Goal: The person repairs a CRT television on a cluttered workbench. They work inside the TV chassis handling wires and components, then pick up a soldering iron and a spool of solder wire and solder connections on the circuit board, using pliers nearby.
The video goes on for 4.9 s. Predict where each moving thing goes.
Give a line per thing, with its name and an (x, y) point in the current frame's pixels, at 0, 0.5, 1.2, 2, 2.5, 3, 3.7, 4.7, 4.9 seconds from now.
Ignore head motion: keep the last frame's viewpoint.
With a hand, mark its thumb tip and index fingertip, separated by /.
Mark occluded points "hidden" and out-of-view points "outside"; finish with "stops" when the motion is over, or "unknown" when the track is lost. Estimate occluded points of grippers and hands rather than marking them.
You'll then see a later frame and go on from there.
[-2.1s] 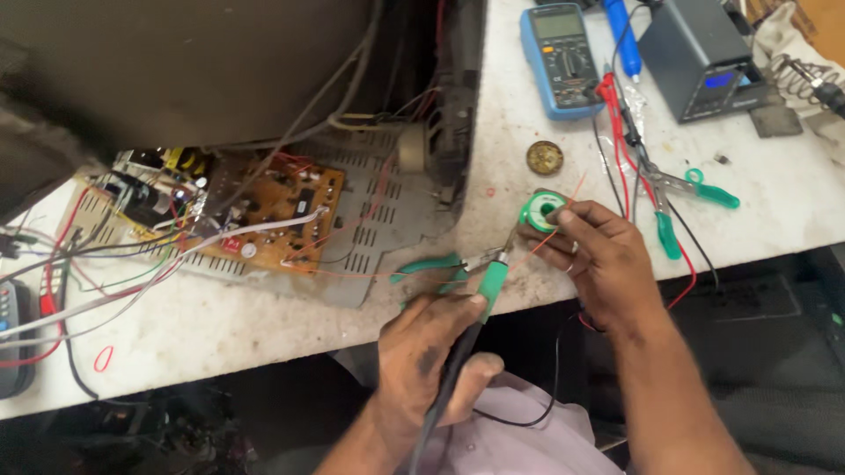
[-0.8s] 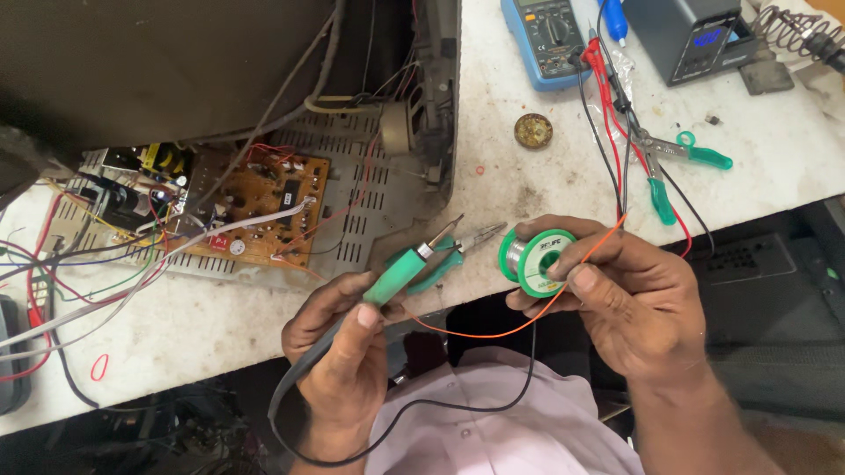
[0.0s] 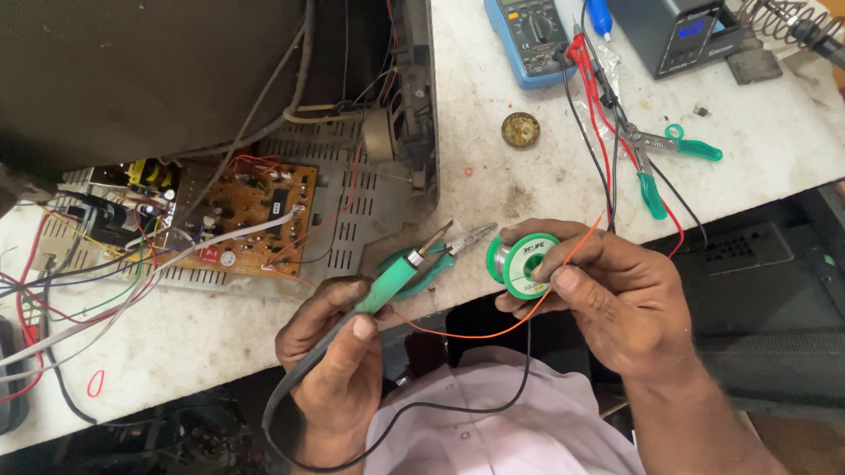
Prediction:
green-grip soldering iron: (367, 306) (364, 307) (362, 309) (366, 306) (368, 304) (367, 304) (363, 305) (244, 338) (239, 305)
green solder wire spool: (524, 264) (524, 264) (525, 265) (526, 264) (529, 263) (532, 264) (525, 204) (514, 200) (510, 199)
thin orange wire: (459, 336) (459, 337) (458, 337) (460, 334) (463, 333) (464, 331) (473, 273) (408, 207) (395, 236)
left hand: (360, 327)/(354, 288) (357, 328)/(354, 289) (355, 329)/(353, 290) (354, 322)/(358, 286) (355, 319)/(360, 284) (353, 317)/(359, 284) (350, 321)/(358, 287) (252, 359)/(199, 319) (256, 325)/(189, 280)
right hand: (565, 273)/(545, 271) (568, 272)/(545, 273) (568, 273)/(545, 274) (566, 271)/(544, 273) (568, 272)/(547, 275) (570, 272)/(549, 275) (547, 205)/(534, 203) (370, 104)/(364, 48) (354, 120)/(348, 71)

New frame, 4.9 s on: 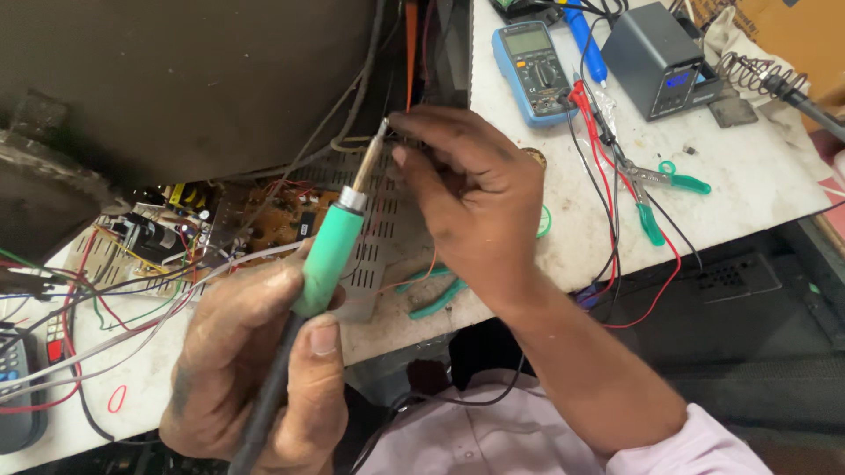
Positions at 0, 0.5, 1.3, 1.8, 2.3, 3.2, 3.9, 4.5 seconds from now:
green-grip soldering iron: (312, 303) (337, 236) (392, 95) (392, 90) (405, 81) (407, 77) (397, 78) (396, 80)
thin orange wire: (434, 251) (426, 237) stops
left hand: (322, 323)/(275, 279) (347, 243)/(304, 205) (390, 113)/(384, 74) (390, 109)/(385, 72) (394, 107)/(402, 63) (393, 103)/(406, 59) (388, 105)/(396, 58) (385, 105)/(393, 64)
right hand: (403, 149)/(403, 109) (393, 168)/(404, 83) (429, 193)/(397, 102) (430, 186)/(400, 89) (404, 183)/(390, 118) (415, 188)/(400, 94) (415, 189)/(400, 89) (410, 189)/(405, 84)

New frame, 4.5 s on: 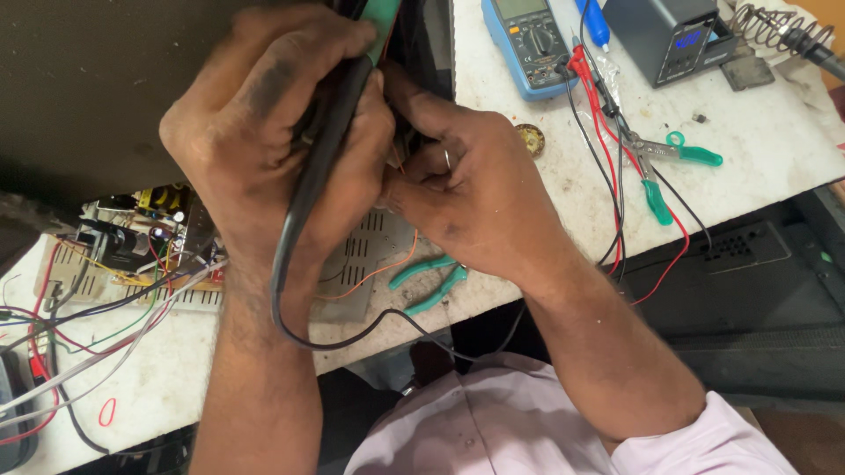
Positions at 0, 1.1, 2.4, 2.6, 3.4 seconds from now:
green-grip soldering iron: (360, 66) (365, 62) (326, 127) (324, 126) (314, 139)
left hand: (351, 96)/(354, 47) (356, 91)/(354, 43) (336, 136)/(314, 105) (337, 136)/(308, 109) (332, 157)/(297, 104)
right hand: (392, 186)/(379, 66) (387, 183)/(377, 73) (395, 183)/(382, 57) (383, 179)/(382, 61) (375, 184)/(381, 68)

